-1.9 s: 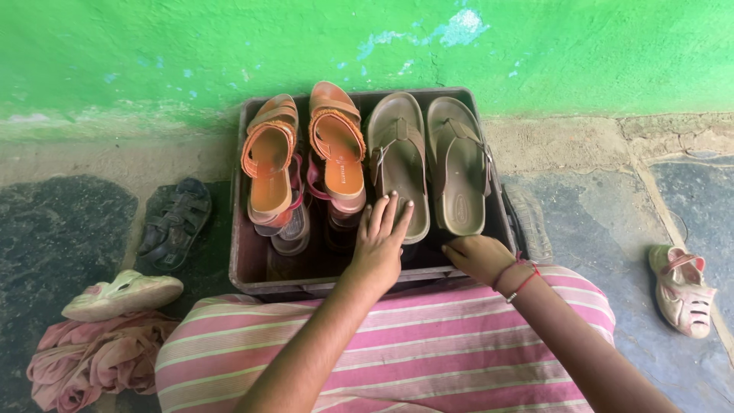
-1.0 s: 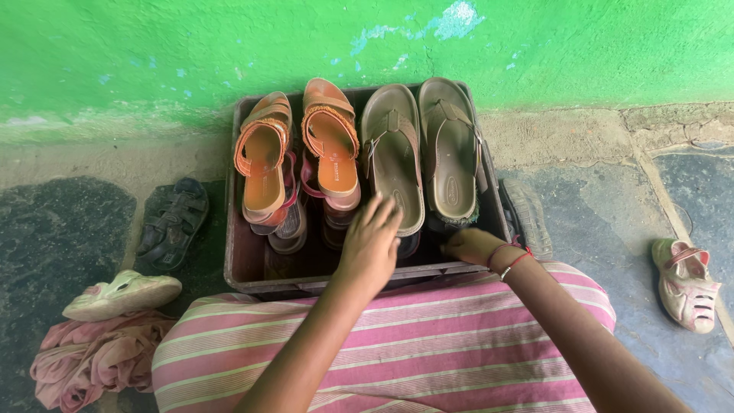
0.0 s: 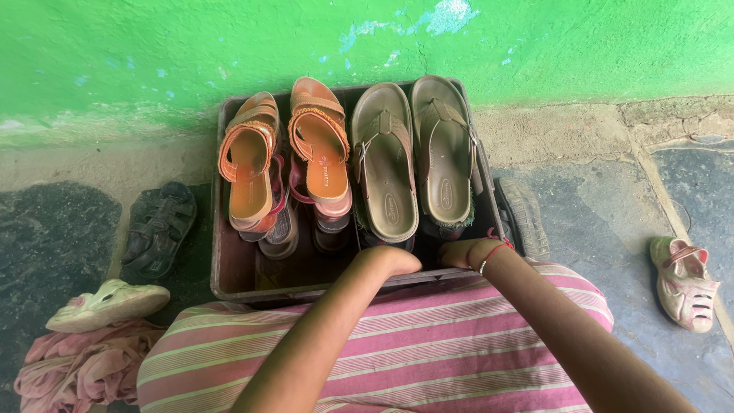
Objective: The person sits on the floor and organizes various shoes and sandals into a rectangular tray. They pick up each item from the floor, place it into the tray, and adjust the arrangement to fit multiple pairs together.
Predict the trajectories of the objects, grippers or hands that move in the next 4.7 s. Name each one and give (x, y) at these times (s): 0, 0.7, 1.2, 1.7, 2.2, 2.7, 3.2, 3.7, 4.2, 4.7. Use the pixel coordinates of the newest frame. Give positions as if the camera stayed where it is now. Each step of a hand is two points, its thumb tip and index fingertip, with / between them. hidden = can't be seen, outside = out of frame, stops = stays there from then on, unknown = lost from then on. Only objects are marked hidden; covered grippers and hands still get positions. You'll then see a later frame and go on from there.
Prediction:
left hand: (413, 261)/(408, 265) (406, 264)/(405, 251) (401, 250)/(400, 252) (387, 245)/(377, 237) (391, 249)/(387, 239) (432, 232)/(434, 195) (423, 232)/(425, 185) stops
right hand: (442, 264)/(439, 264) (442, 250)/(430, 245) (442, 241)/(442, 241) (451, 231)/(460, 237) (467, 261)/(461, 246) (533, 239)/(527, 227) (530, 218)/(531, 225) (512, 238)/(525, 230) (504, 254)/(531, 219) (508, 239)/(516, 220)

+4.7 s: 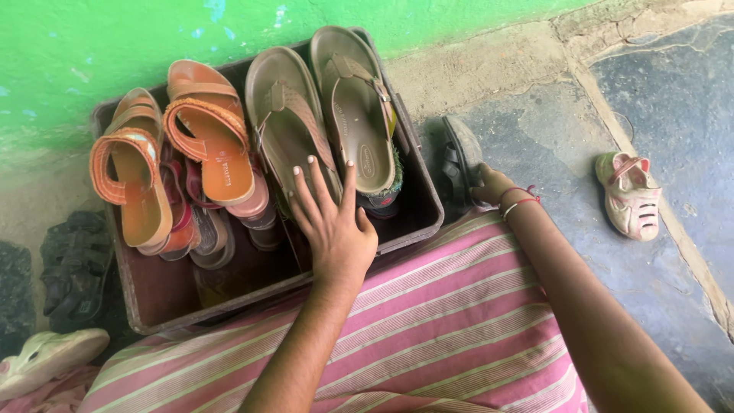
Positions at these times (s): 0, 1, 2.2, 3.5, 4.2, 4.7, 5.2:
black strappy sandal: (461, 164) (488, 157) (421, 313) outside (212, 363) (210, 348) (234, 324)
left hand: (359, 213)/(350, 160) (361, 214)/(351, 165) (385, 206)/(369, 177) (352, 259)/(309, 205) (317, 237)/(311, 203) (318, 240)/(304, 206) (334, 223)/(310, 194)
right hand: (470, 191)/(476, 169) (507, 167)/(499, 149) (472, 196)/(448, 162) (373, 281)/(363, 199) (351, 249)/(338, 216) (335, 285)/(336, 220) (346, 272)/(345, 217)

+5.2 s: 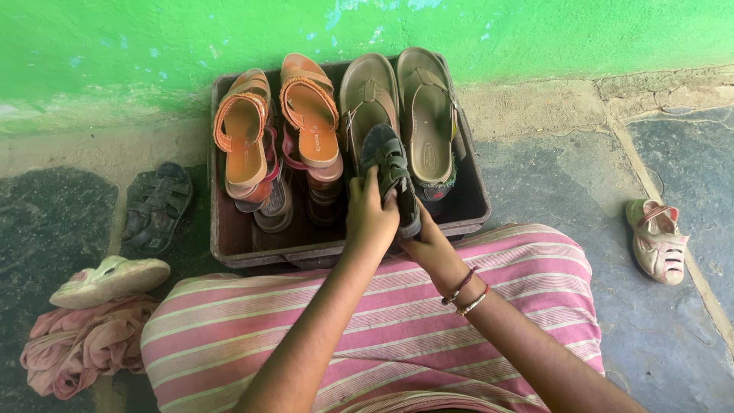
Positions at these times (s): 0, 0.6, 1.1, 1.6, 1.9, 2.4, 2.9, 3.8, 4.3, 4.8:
black strappy sandal: (391, 174) (379, 185) (361, 185) (311, 205) (309, 212) (308, 217) (313, 221) (313, 221) (297, 230) (297, 230)
left hand: (393, 193)/(377, 167) (364, 204)/(364, 166) (354, 213)/(337, 160) (298, 229)/(288, 184) (286, 225)/(286, 183) (289, 228)/(286, 191) (292, 230)/(292, 204) (294, 221)/(294, 208) (296, 218)/(290, 201) (254, 224)/(245, 209)
right hand: (395, 237)/(401, 192) (402, 234)/(395, 194) (400, 230)/(384, 184) (355, 222)/(325, 191) (343, 210)/(321, 197) (325, 211)/(317, 211) (344, 219)/(332, 210) (338, 222)/(323, 214) (357, 224)/(344, 211) (359, 220)/(342, 204)

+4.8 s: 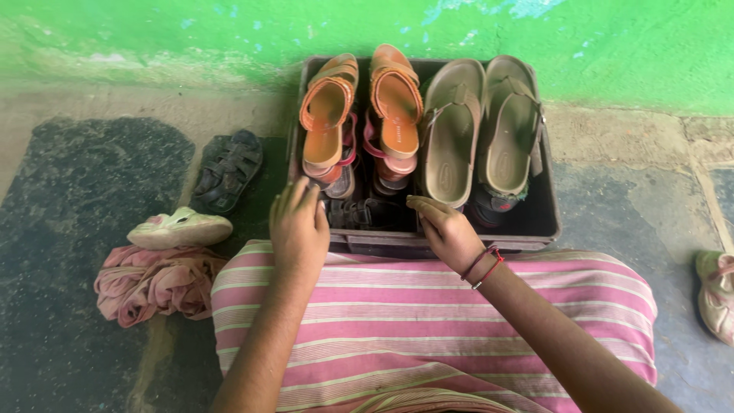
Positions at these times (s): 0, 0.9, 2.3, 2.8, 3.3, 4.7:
black strappy sandal: (227, 171) (227, 171) (233, 174) (230, 170) (228, 154) (394, 181)
left hand: (320, 204)/(314, 188) (234, 208)/(225, 193) (222, 222)/(202, 187) (217, 177)/(197, 160) (202, 173)/(180, 141) (335, 195)/(321, 172)
right hand: (423, 219)/(409, 200) (353, 206)/(342, 190) (350, 213)/(339, 199) (356, 214)/(346, 202) (369, 211)/(359, 199) (439, 189)/(425, 193)

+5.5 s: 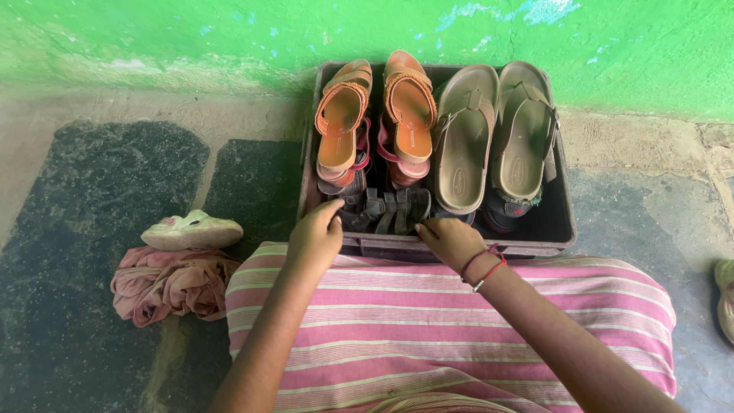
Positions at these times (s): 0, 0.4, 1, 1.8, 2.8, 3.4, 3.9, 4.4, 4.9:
black strappy sandal: (388, 211) (394, 215) (385, 213) (351, 200) stops
small white and pink clog: (726, 301) (726, 301) (726, 301) (726, 301) (726, 301) (726, 301) (718, 278) (702, 280) (693, 275)
left hand: (338, 217)/(341, 201) (358, 213)/(364, 205) (351, 215)/(349, 218) (415, 213)/(413, 181) (519, 203)/(530, 173) (561, 200)/(569, 177) (565, 202)/(569, 186) (617, 213)/(638, 189) (659, 245)/(683, 223)
right hand: (418, 228)/(428, 237) (448, 224)/(428, 206) (426, 225)/(424, 224) (501, 221)/(498, 212) (631, 224)/(628, 216) (700, 260)/(699, 253) (710, 291)/(706, 286) (693, 293)/(691, 287) (687, 294)/(683, 288)

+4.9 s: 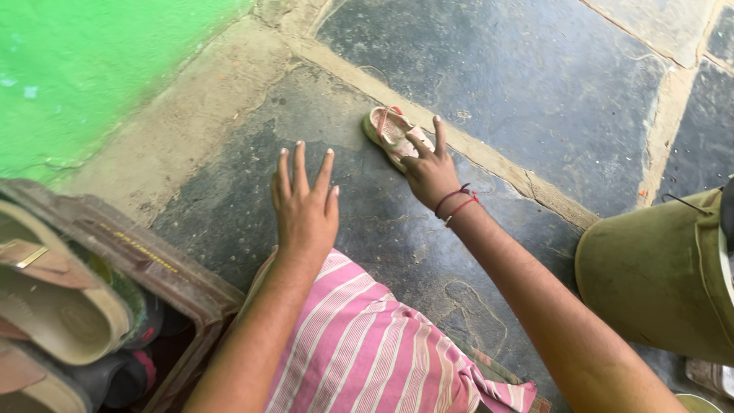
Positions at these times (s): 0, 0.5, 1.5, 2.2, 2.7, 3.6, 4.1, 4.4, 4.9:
small white and pink clog: (399, 139) (399, 135) (424, 171) (376, 169) (334, 147) (59, 307) outside outside outside
left hand: (335, 190)/(328, 153) (329, 187)/(327, 152) (324, 194)/(325, 156) (327, 201)/(319, 172) (299, 244)/(285, 210) outside outside outside outside
right hand: (405, 168)/(400, 162) (409, 164)/(399, 160) (397, 186)/(398, 173) (374, 210)/(364, 188) (343, 204)/(327, 181) (158, 344)/(109, 338) outside outside outside

